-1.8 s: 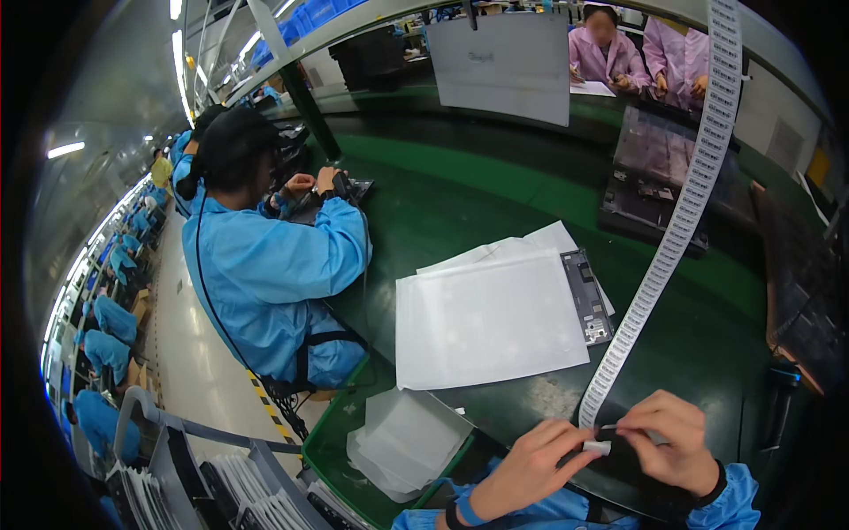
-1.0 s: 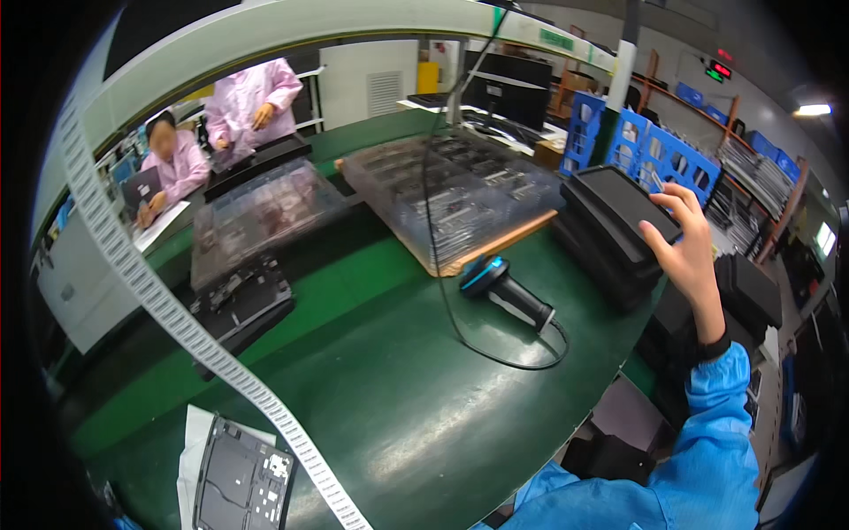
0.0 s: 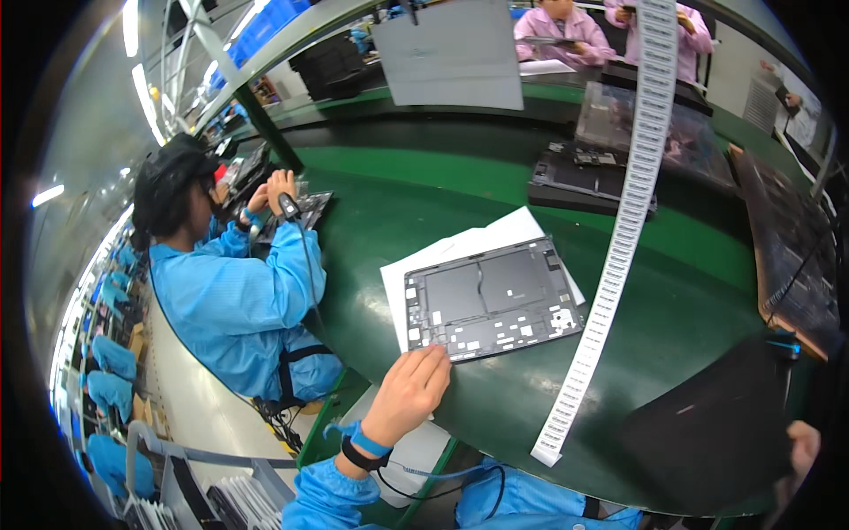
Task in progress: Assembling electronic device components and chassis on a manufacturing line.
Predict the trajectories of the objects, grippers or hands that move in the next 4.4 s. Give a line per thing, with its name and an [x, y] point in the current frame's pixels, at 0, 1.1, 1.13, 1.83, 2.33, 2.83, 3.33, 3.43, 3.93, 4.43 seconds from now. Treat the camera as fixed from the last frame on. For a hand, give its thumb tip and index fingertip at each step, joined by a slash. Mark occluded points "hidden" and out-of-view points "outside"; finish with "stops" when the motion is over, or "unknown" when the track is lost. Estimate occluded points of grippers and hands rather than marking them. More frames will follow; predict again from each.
small barcode sticker: hidden [770, 344] [770, 343] [673, 418] [677, 411] [674, 404] [666, 397] [670, 380] [778, 399] hidden
gray tablet chassis: [491, 302] [648, 408] [645, 407] [647, 395] [651, 397] [647, 387] [641, 363] [647, 348] [698, 320] [669, 402]
black and blue barcode scanner: [783, 351] [783, 351] [783, 351] [783, 351] [783, 351] [757, 428] [725, 418] [759, 396] [793, 370] [785, 369]
left hand: [455, 369]/[460, 356] [607, 355]/[604, 347] [613, 355]/[611, 349] [629, 339]/[624, 340] [631, 338]/[627, 338] [630, 330]/[625, 331] [610, 322]/[616, 315] [599, 309]/[609, 301] [767, 420]/[789, 297] [753, 436]/[785, 391]
right hand: [786, 436]/[774, 437] [769, 358]/[770, 345] [777, 351]/[775, 340] [678, 418]/[680, 414] [774, 373]/[790, 382] [733, 461]/[739, 430] [709, 452]/[715, 454] [737, 428]/[736, 432] [792, 363]/[784, 365] [782, 363]/[776, 365]

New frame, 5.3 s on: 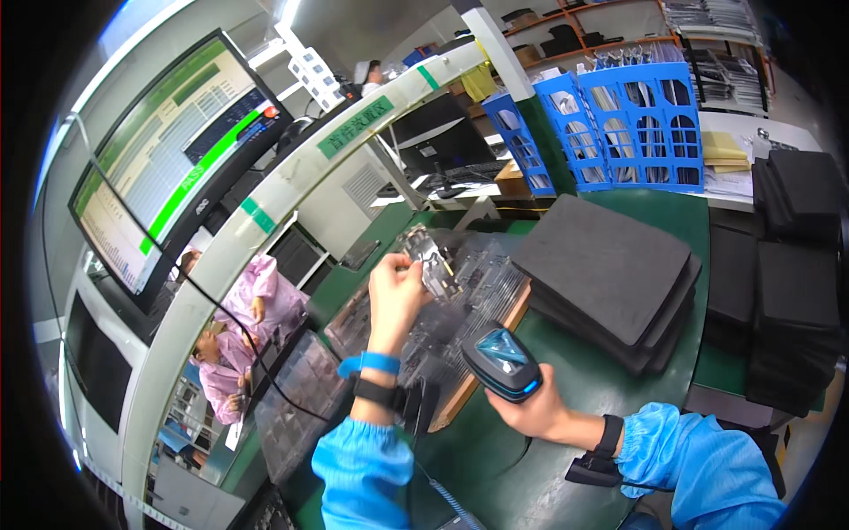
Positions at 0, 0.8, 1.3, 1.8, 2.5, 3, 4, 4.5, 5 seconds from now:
black and blue barcode scanner: [504, 367] [491, 388] [488, 434] stops
circuit board: [431, 262] [352, 402] hidden outside outside outside outside stops
left hand: [418, 262]/[413, 264] [319, 410]/[328, 402] unknown
right hand: [489, 391]/[492, 387] [494, 414]/[499, 407] outside outside outside outside outside outside outside

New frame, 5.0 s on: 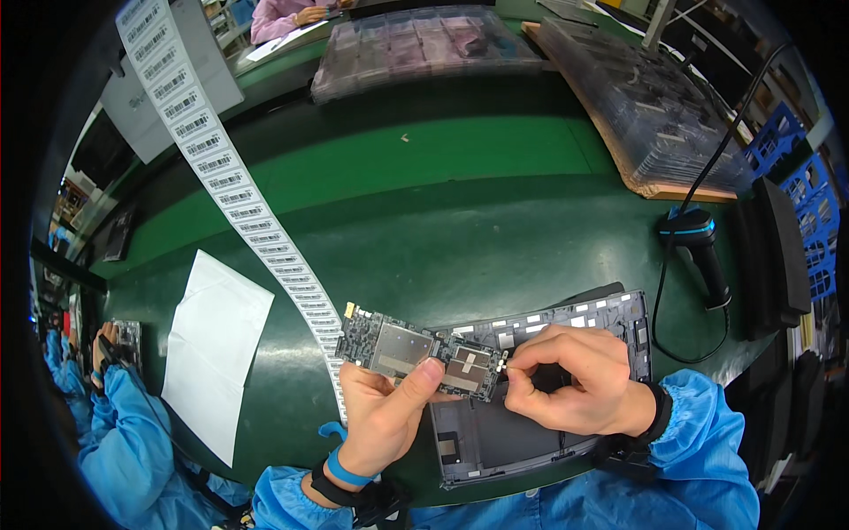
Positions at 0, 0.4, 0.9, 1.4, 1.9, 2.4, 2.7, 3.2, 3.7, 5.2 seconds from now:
long barcode label strip: [245, 212] [245, 212] [245, 212] [245, 212] [245, 212] [245, 212] [245, 212] [245, 212] [250, 424] hidden
gray tablet chassis: [537, 391] [537, 391] [537, 391] [537, 391] [537, 391] [535, 390] [501, 231] [442, 117] hidden hidden
black foam pad: [597, 290] [597, 290] [597, 290] [597, 290] [597, 290] [589, 290] [498, 292] [454, 142] hidden hidden
circuit board: [421, 354] [423, 355] [421, 352] [416, 349] [417, 356] [524, 343] [483, 212] [426, 97] hidden hidden
creased white protective sheet: [215, 348] [215, 348] [215, 348] [215, 348] [215, 348] [215, 348] [215, 348] [201, 348] [316, 512] [330, 523]
left hand: [427, 363]/[436, 348] [426, 362]/[439, 348] [432, 361]/[439, 344] [430, 359]/[432, 343] [438, 365]/[439, 348] [466, 347]/[463, 321] [248, 446]/[242, 448] [229, 427]/[224, 404] outside/[335, 525] unknown
right hand: [508, 373]/[522, 364] [511, 370]/[525, 364] [512, 372]/[524, 362] [510, 369]/[505, 365] [508, 379]/[505, 373] [581, 469]/[585, 420] [544, 298]/[526, 254] [455, 163]/[449, 146] [367, 411]/[373, 410] outside

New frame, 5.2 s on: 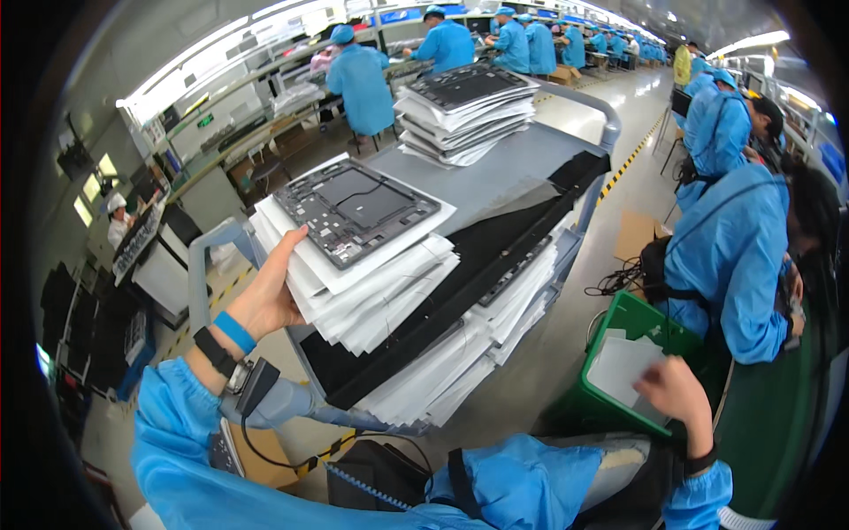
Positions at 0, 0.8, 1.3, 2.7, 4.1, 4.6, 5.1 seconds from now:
stack of chassis and white sheets: [365, 258] [355, 262] [362, 237] [740, 450] [744, 456] [738, 451] [735, 420]
gray tablet chassis: [356, 209] [343, 222] [356, 193] [753, 444] [770, 439] [776, 437] [761, 402]
left hand: [307, 226]/[334, 251] [291, 228]/[336, 248] [282, 221]/[330, 238] [748, 499]/[745, 476] [752, 443]/[756, 437] [763, 429]/[766, 416] [746, 355]/[740, 353]
right hand: [640, 388]/[649, 383] [395, 202]/[390, 229] [393, 209]/[401, 234] [793, 453]/[787, 427] unknown

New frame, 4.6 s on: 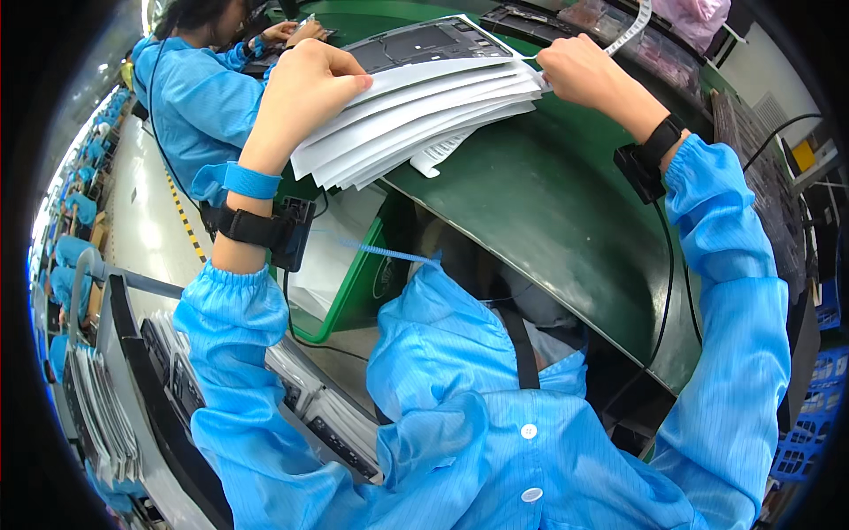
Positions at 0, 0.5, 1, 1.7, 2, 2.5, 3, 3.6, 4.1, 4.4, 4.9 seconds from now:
long barcode label strip: [617, 44] [546, 58] [525, 68] [570, 97] [596, 98] [572, 110] [551, 113] [562, 124] [553, 110] [564, 56] [560, 72]
stack of chassis and white sheets: [418, 106] [385, 112] [376, 116] [408, 103] [432, 104] [435, 95] [431, 82] stops
gray tablet chassis: [418, 46] [374, 75] [355, 88] [385, 77] [414, 76] [420, 63] [416, 45] stops
black foam pad: hidden hidden hidden hidden hidden hidden hidden hidden hidden [815, 274] [806, 356]
small barcode sticker: hidden hidden hidden hidden hidden hidden hidden [511, 240] [516, 235] [520, 216] [804, 373]
left hand: [364, 80]/[356, 76] [262, 126]/[276, 128] [269, 115]/[320, 135] [332, 102]/[376, 122] [346, 114]/[389, 141] [490, 207]/[500, 163] [481, 258]/[478, 230] [502, 256]/[513, 230] [506, 248]/[499, 229] [491, 236]/[492, 220] [389, 116]/[392, 65]
right hand: [554, 74]/[559, 72] [529, 96]/[536, 100] [533, 82]/[534, 105] [580, 114]/[583, 122] [604, 124]/[598, 132] [572, 122]/[568, 135] [571, 97]/[569, 106] [537, 263]/[546, 247] [531, 236]/[526, 221] [532, 222]/[532, 221] [756, 371]/[804, 383]

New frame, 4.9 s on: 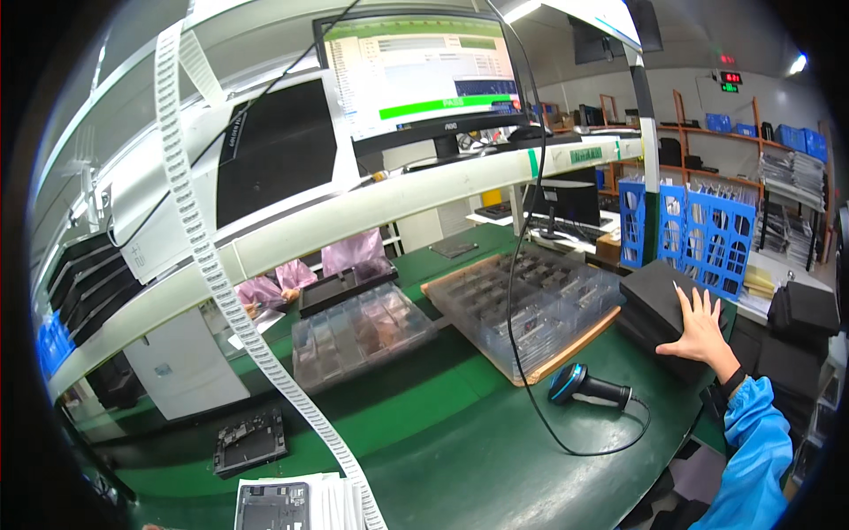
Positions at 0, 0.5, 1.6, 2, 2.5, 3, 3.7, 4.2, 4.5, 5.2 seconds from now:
black and blue barcode scanner: [584, 387] [584, 387] [584, 387] [584, 387] [584, 387] [584, 387] [575, 393] [595, 480] [564, 346] [565, 361]
gray tablet chassis: [273, 509] [273, 509] [255, 514] outside outside outside outside outside [428, 521] [485, 516]
black foam pad: [667, 298] [656, 290] outside outside outside outside outside outside outside hidden
small barcode sticker: [677, 288] hidden [533, 445] [534, 524] outside outside outside outside outside hidden
right hand: [663, 354]/[683, 285] [668, 332]/[672, 266] [551, 458]/[537, 439] [539, 516]/[543, 520] [547, 525]/[552, 529] outside/[561, 527] [590, 415]/[582, 403] [623, 488]/[610, 473] [561, 361]/[556, 358] [553, 377]/[555, 375]

